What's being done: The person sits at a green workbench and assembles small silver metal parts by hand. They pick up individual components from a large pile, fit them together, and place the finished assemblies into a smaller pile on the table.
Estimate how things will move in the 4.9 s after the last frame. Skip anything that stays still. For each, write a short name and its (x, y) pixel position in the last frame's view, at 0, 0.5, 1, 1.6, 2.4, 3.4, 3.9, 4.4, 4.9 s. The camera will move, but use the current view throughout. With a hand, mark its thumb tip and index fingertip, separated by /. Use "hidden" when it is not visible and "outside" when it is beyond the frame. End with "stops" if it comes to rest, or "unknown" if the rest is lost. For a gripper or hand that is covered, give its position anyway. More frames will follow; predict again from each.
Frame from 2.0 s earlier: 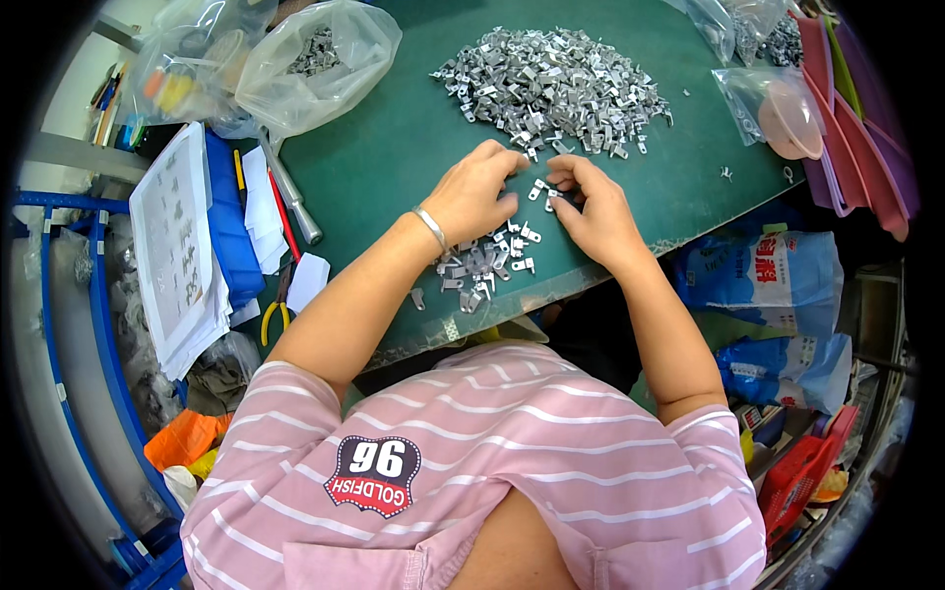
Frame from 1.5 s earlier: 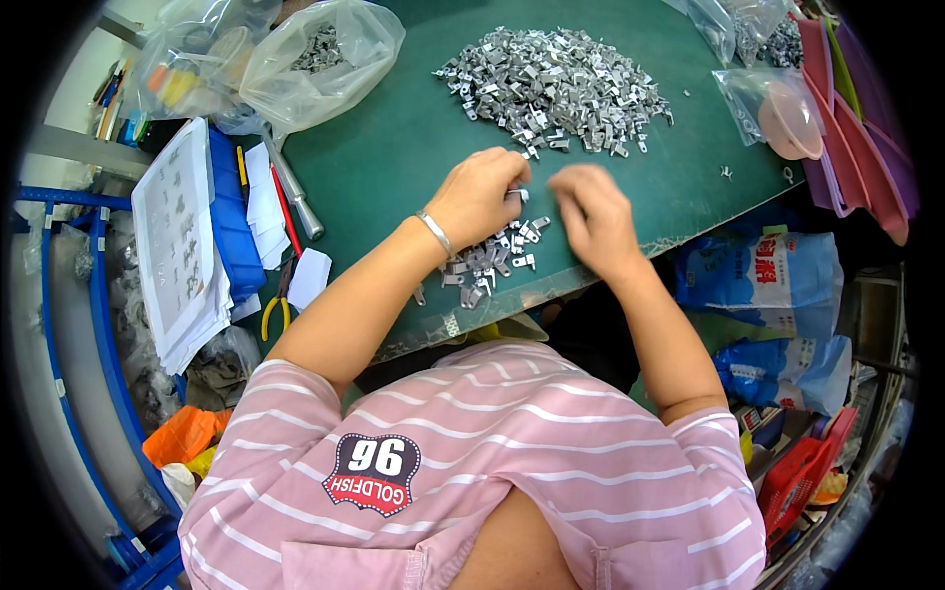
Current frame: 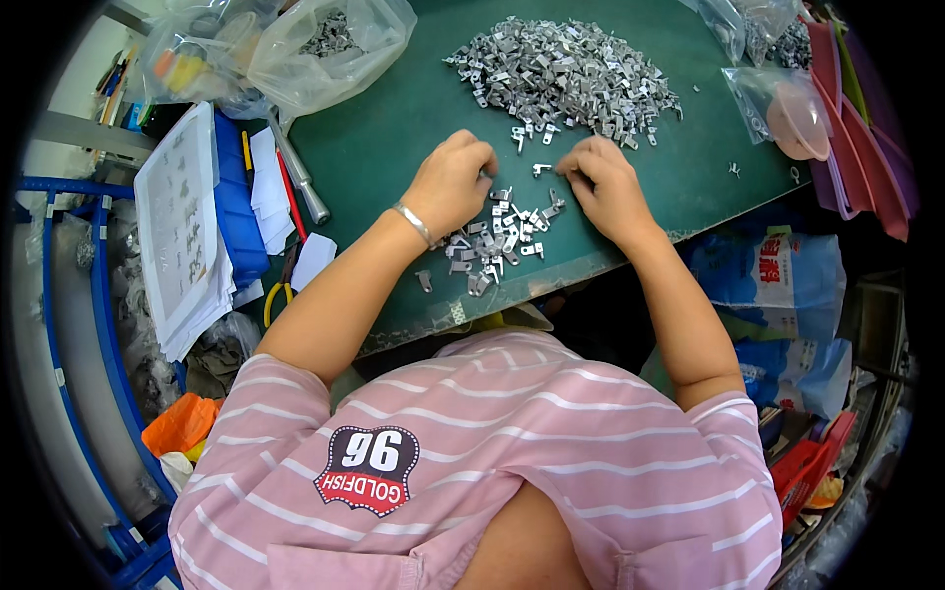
left hand: (486, 179)/(488, 171) (527, 172)/(533, 159) (456, 86)/(453, 76) (538, 179)/(551, 158) (522, 145)/(514, 131) (526, 182)/(528, 160) (507, 153)/(505, 133) (508, 151)/(504, 138) (465, 161)/(472, 147)
right hand: (573, 175)/(567, 167) (579, 193)/(572, 181) (592, 177)/(588, 169) (567, 194)/(564, 188) (550, 145)/(546, 135) (539, 189)/(541, 152) (555, 166)/(530, 138) (536, 176)/(539, 163) (525, 155)/(529, 141)

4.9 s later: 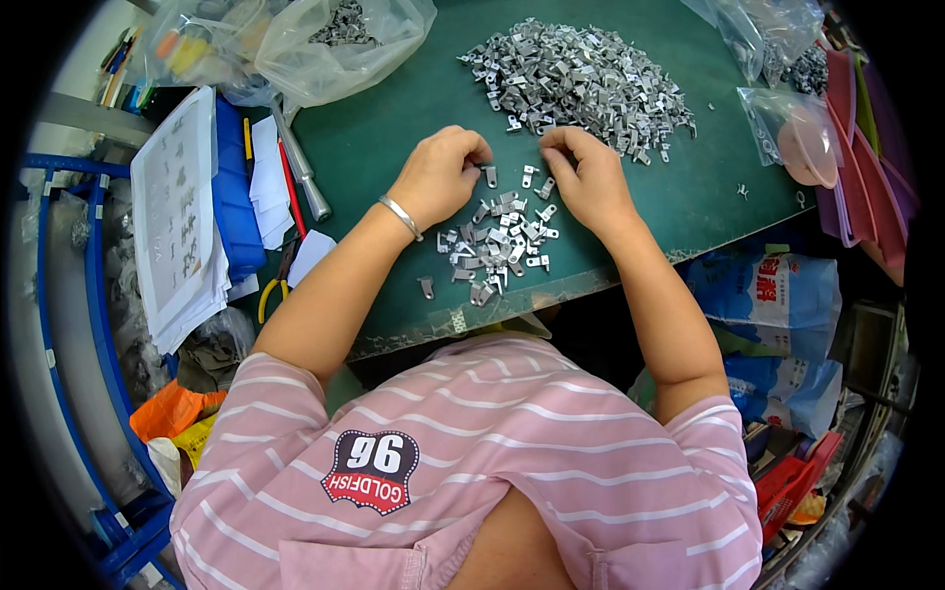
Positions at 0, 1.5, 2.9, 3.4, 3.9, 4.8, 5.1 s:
left hand: (474, 164)/(482, 150) (520, 140)/(520, 129) (506, 152)/(505, 141) (517, 133)/(519, 122) (501, 147)/(504, 139) (451, 365)/(457, 351) (484, 344)/(480, 320)
right hand: (536, 163)/(541, 148) (580, 151)/(581, 134) (558, 143)/(547, 127) (563, 182)/(560, 171) (534, 170)/(526, 160) (579, 269)/(571, 259) (527, 331)/(510, 299)

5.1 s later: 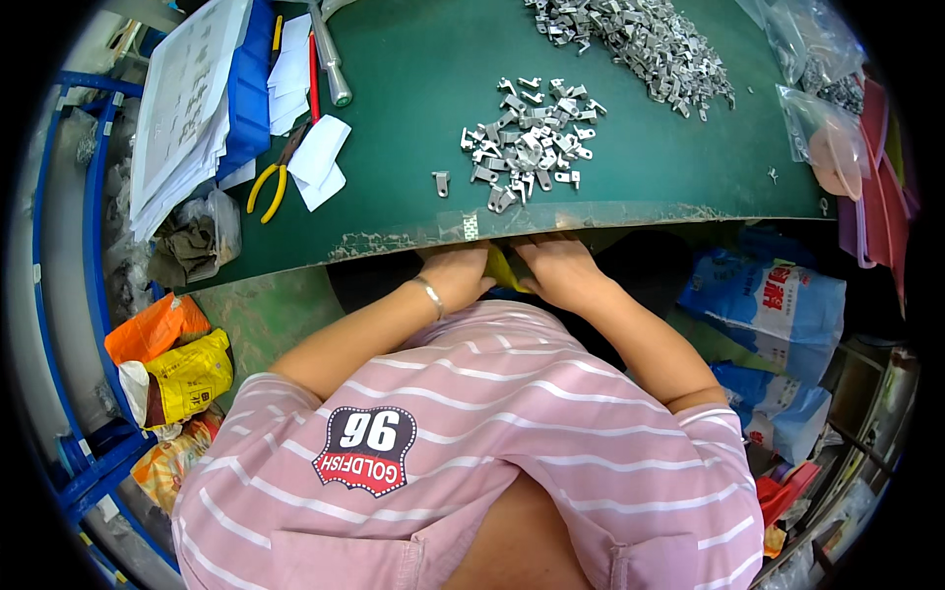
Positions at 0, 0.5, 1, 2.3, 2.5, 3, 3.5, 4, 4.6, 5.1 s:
small pile of silver metal brackets: (529, 140) (529, 140) (529, 140) (520, 136) (521, 130) (516, 133) (520, 120) (543, 107) (491, 193) hidden
yellow woven sack: (503, 268) (530, 260) (541, 263) (474, 267) (471, 265) (491, 268) (513, 272) (477, 269) (514, 269) (472, 268)
left hand: (484, 283)/(483, 257) (486, 305)/(501, 304) (488, 306)/(508, 302) (555, 337)/(559, 325) stops
right hand: (532, 276)/(519, 239) (604, 283)/(604, 278) (598, 290)/(596, 286) (476, 241)/(461, 213) (488, 272)/(474, 258) (509, 233)/(501, 210) (452, 192)/(448, 162) (507, 280)/(496, 272) (477, 198)/(469, 182) (510, 288)/(499, 275)

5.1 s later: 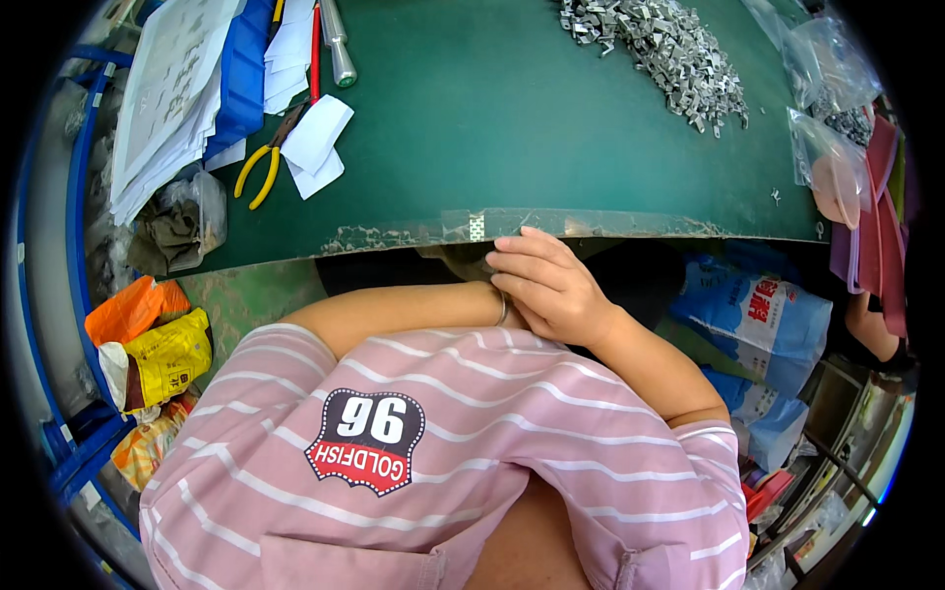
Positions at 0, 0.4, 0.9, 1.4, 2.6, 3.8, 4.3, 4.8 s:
large pile of silver metal brackets: (667, 50) (667, 50) (667, 50) (654, 40) (550, 84) (534, 102) (528, 92) (528, 92)
yellow woven sack: (465, 261) (509, 269) (581, 257) (545, 256) (545, 256) (545, 256) (535, 247) (516, 264)
left hand: (543, 335)/(546, 322) (548, 337)/(545, 325) (544, 314)/(561, 296) outside outside (606, 45)/(598, 52) (493, 295)/(516, 263) (462, 311)/(496, 306)
right hand: (511, 290)/(502, 277) (563, 258)/(556, 248) (613, 300)/(611, 287) (711, 61)/(718, 60) (659, 27)/(656, 10) (659, 142)/(648, 124) (572, 268)/(558, 242) (577, 327)/(573, 327)

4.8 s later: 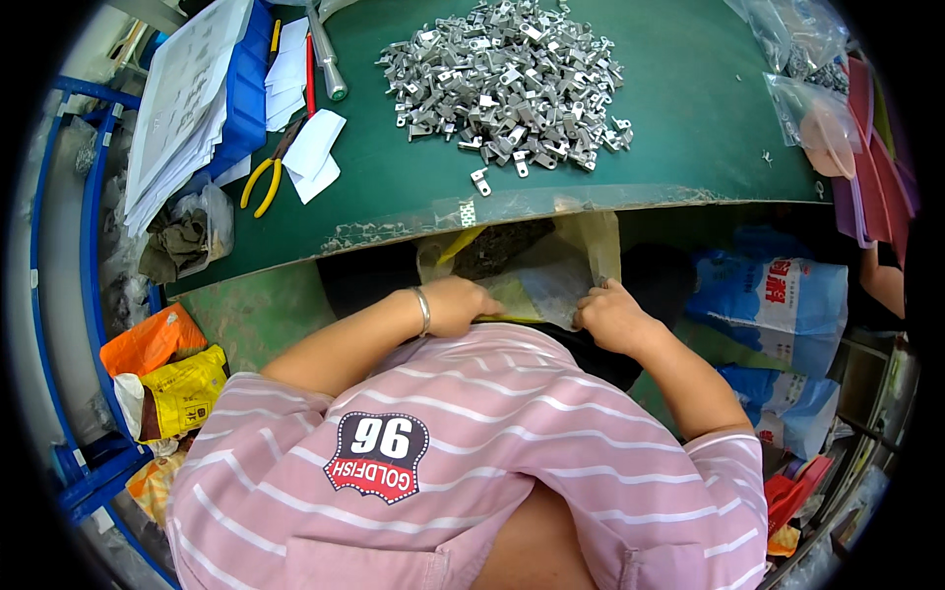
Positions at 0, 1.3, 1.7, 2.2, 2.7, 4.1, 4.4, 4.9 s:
yellow woven sack: (520, 268) (516, 264) (485, 269) (502, 274) (491, 263) stops
silver metal bracket: (481, 181) (481, 181) (481, 181) (499, 241) hidden hidden hidden hidden
silver metal bracket: hidden (526, 189) (525, 225) hidden hidden hidden hidden hidden
silver metal bracket: hidden hidden hidden hidden (427, 213) (369, 163) stops
left hand: (470, 320)/(503, 312) (469, 236)/(478, 230) (482, 318)/(504, 306) (474, 326)/(482, 290) (490, 267)/(496, 248) (478, 205)/(473, 183) (483, 207)/(476, 182) (509, 220)/(516, 172)
right hand: (589, 327)/(585, 328) (555, 210)/(556, 200) (533, 235)/(536, 219) (514, 246)/(509, 231) (536, 212)/(517, 181) (531, 229)/(534, 222) (547, 241)/(545, 234) (539, 215)/(541, 200)

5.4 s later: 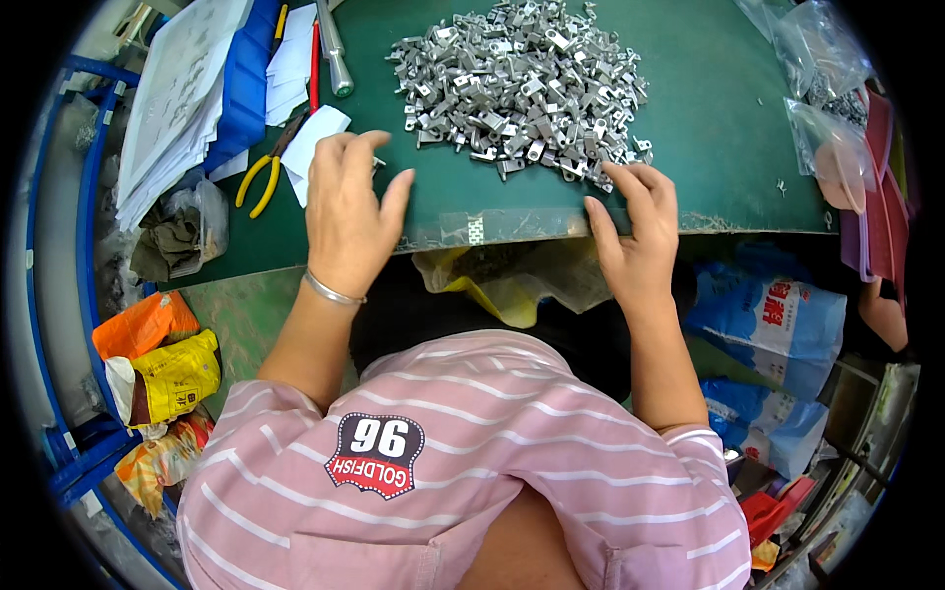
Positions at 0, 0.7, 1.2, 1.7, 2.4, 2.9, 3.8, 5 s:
silver metal bracket: (376, 162) (516, 211) hidden hidden hidden hidden hidden hidden
left hand: (397, 168)/(382, 143) (507, 217)/(517, 195) (525, 260)/(536, 230) (545, 207)/(556, 203) (543, 202)/(562, 176) (522, 207)/(539, 178) (516, 190)/(524, 169) (532, 208)/(537, 194)
right hand: (599, 200)/(608, 170) (569, 201)/(572, 185) (563, 259)/(569, 248) (593, 224)/(579, 215) (595, 209)/(598, 186) (584, 195)/(586, 181) (566, 201)/(567, 186) (576, 235)/(574, 214)

